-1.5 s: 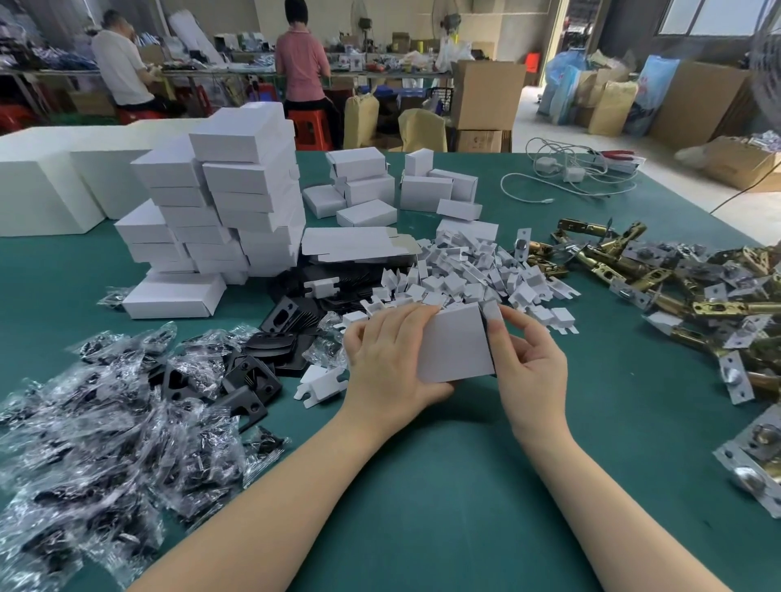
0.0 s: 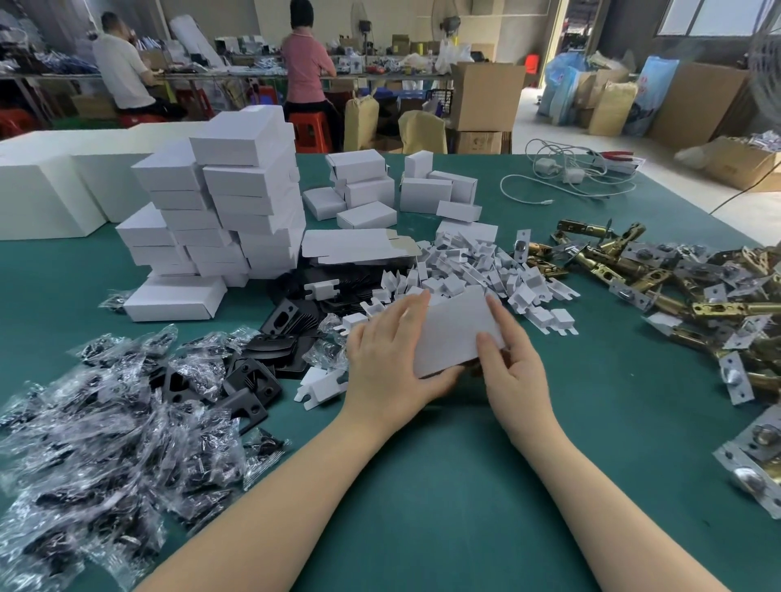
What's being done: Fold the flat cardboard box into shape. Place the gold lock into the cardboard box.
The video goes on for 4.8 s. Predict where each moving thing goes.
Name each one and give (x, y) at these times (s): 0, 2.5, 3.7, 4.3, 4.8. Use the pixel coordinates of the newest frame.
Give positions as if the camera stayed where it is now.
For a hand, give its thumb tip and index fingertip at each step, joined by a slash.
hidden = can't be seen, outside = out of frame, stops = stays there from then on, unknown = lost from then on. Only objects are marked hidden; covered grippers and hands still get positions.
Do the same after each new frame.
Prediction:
left hand: (461, 364)/(426, 292) (446, 345)/(439, 312) (442, 343)/(434, 311) (423, 325)/(427, 310) (431, 325)/(434, 305)
right hand: (479, 332)/(486, 295) (712, 210)/(729, 226) (432, 295)/(445, 288) (481, 323)/(465, 312) (532, 311)/(538, 303)

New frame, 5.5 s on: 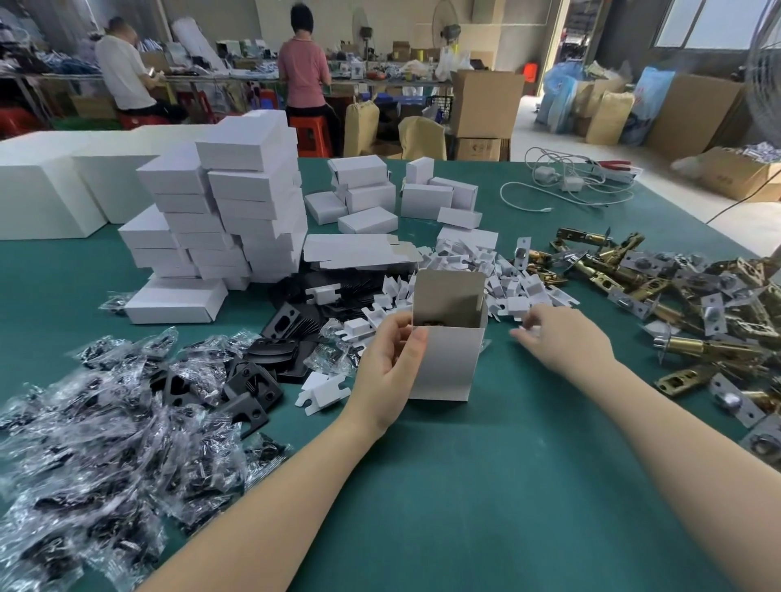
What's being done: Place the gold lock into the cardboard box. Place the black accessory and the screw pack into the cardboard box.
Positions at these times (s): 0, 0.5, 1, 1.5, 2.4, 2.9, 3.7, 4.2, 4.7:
small white plastic insert: (533, 330) (523, 266) hidden hidden hidden hidden hidden hidden hidden
left hand: (424, 327)/(436, 318) (424, 326)/(434, 318) (424, 327)/(433, 316) (405, 321)/(406, 288) (420, 320)/(438, 316) (419, 324)/(423, 297) (419, 330)/(417, 307) (438, 323)/(431, 321) (380, 279)/(394, 287)
right hand: (515, 327)/(526, 326) (514, 270)/(518, 238) (474, 318)/(464, 295) (469, 320)/(480, 298) (471, 325)/(467, 317) (475, 327)/(479, 300) (477, 330)/(472, 319) (468, 328)/(467, 318) (487, 315)/(478, 283)

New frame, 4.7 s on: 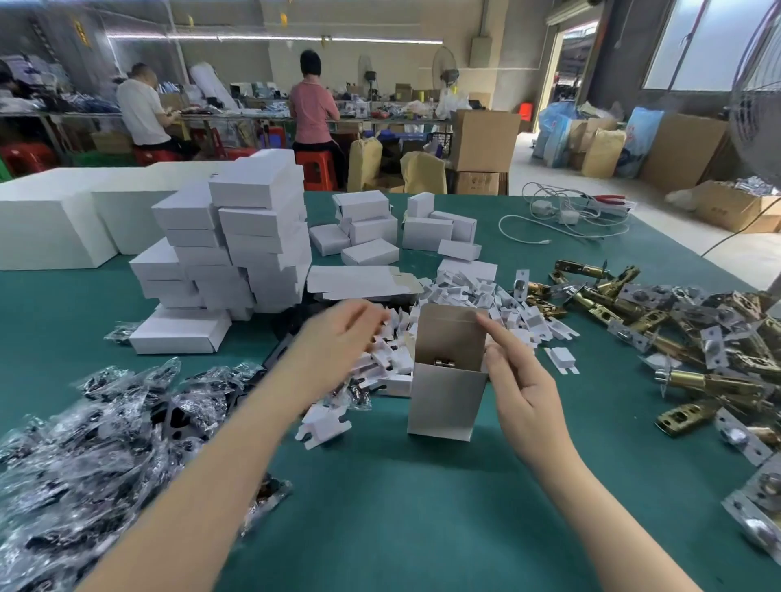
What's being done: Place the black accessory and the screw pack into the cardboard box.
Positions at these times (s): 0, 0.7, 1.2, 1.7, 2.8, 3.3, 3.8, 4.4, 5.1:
black strike plate: hidden hidden hidden hidden hidden (283, 337) (314, 317) (364, 293) (453, 342)
left hand: (382, 313)/(396, 321) (275, 392)/(279, 379) (283, 392)/(292, 372) (296, 390)/(281, 386) (279, 403)/(262, 380) (294, 355)/(306, 330) (322, 315)/(336, 302) (366, 310)/(377, 276) (458, 333)/(456, 330)

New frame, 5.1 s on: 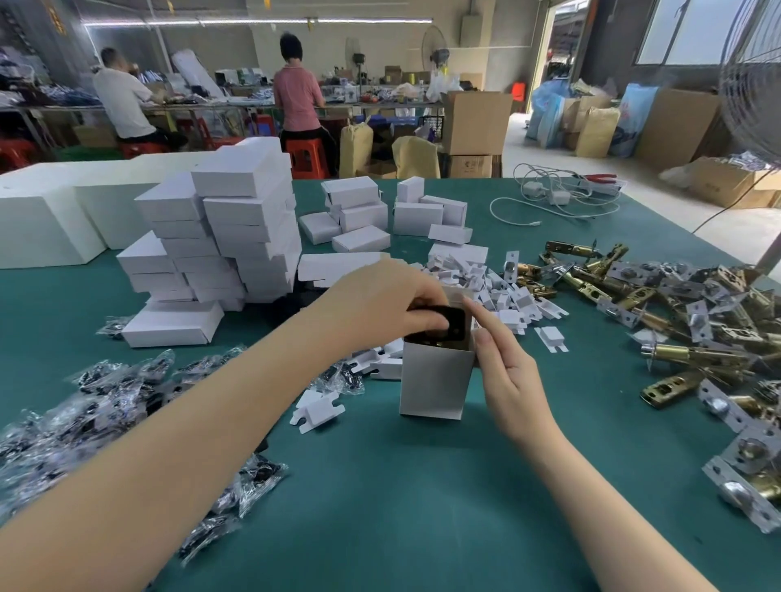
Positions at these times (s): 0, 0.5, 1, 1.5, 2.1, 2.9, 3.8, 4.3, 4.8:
black strike plate: (442, 323) (451, 342) hidden hidden hidden hidden hidden hidden hidden
clear bag of screws: hidden hidden hidden hidden (210, 357) (308, 314) hidden hidden hidden
left hand: (446, 314)/(445, 312) (450, 340)/(451, 342) (449, 337)/(457, 345) (235, 363)/(222, 344) (186, 349)/(211, 343) (312, 309)/(326, 301) (451, 316)/(483, 307) (452, 321)/(468, 324) (450, 320)/(451, 326)
right hand: (476, 331)/(464, 298) (474, 333)/(463, 301) (474, 333)/(463, 301) (424, 392)/(474, 316) (430, 385)/(480, 318) (430, 385)/(484, 319) (429, 386)/(483, 317) (429, 388)/(475, 317) (430, 386)/(485, 320)

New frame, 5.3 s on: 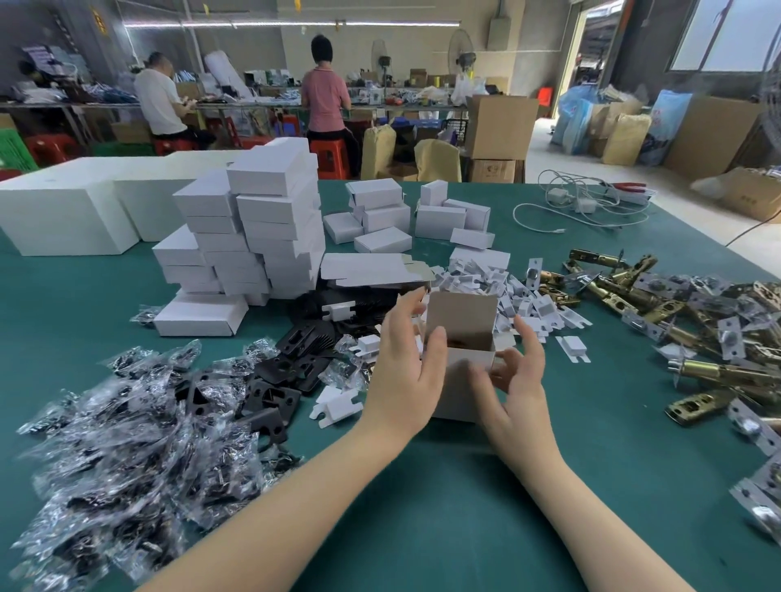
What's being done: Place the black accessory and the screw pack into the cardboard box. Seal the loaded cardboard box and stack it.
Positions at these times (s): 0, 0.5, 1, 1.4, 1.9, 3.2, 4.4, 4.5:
white cardboard box: (459, 366) (459, 368) (460, 370) (458, 372) (459, 376) (460, 376) (166, 223) (146, 213)
left hand: (441, 330)/(428, 292) (431, 346)/(430, 320) (431, 343)/(448, 331) (431, 340)/(437, 311) (437, 355)/(443, 347) (446, 356)/(452, 345) unknown
right hand: (469, 367)/(514, 317) (489, 347)/(496, 326) (484, 340)/(492, 318) (489, 341)/(486, 318) (472, 354)/(479, 345) (477, 354)/(474, 347) (471, 372)/(487, 330) (471, 373)/(485, 332)

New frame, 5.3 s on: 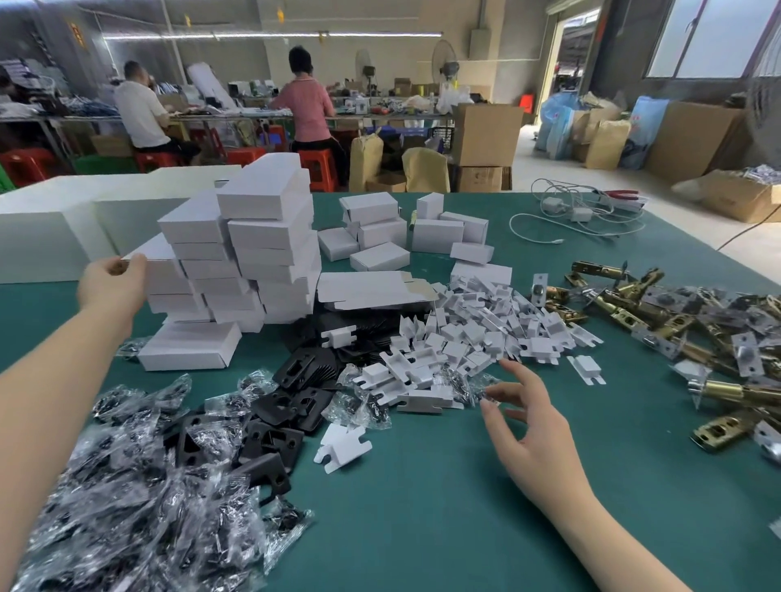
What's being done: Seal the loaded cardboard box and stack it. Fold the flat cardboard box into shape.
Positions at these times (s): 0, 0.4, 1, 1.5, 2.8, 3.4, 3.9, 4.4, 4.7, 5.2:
white cardboard box blank: (366, 288) (366, 288) (377, 285) (448, 302) (474, 361) (480, 372) (458, 374) (471, 400) (475, 406) (464, 404)
left hand: (136, 255)/(133, 261) (290, 196)/(286, 158) (347, 294)/(356, 302) (414, 325)/(422, 315) (463, 412)/(444, 336) (480, 390)/(463, 363) (428, 374)/(406, 345) (449, 381)/(444, 396) (449, 380)/(447, 381) (435, 375)/(434, 383)
right hand: (483, 407)/(496, 365) (473, 413)/(483, 367) (471, 416)/(474, 373) (507, 387)/(523, 347) (505, 401)/(508, 357) (522, 396)/(514, 357) (497, 410)/(468, 404) (492, 376)/(501, 416) (497, 375)/(508, 413) (503, 382)/(513, 422)

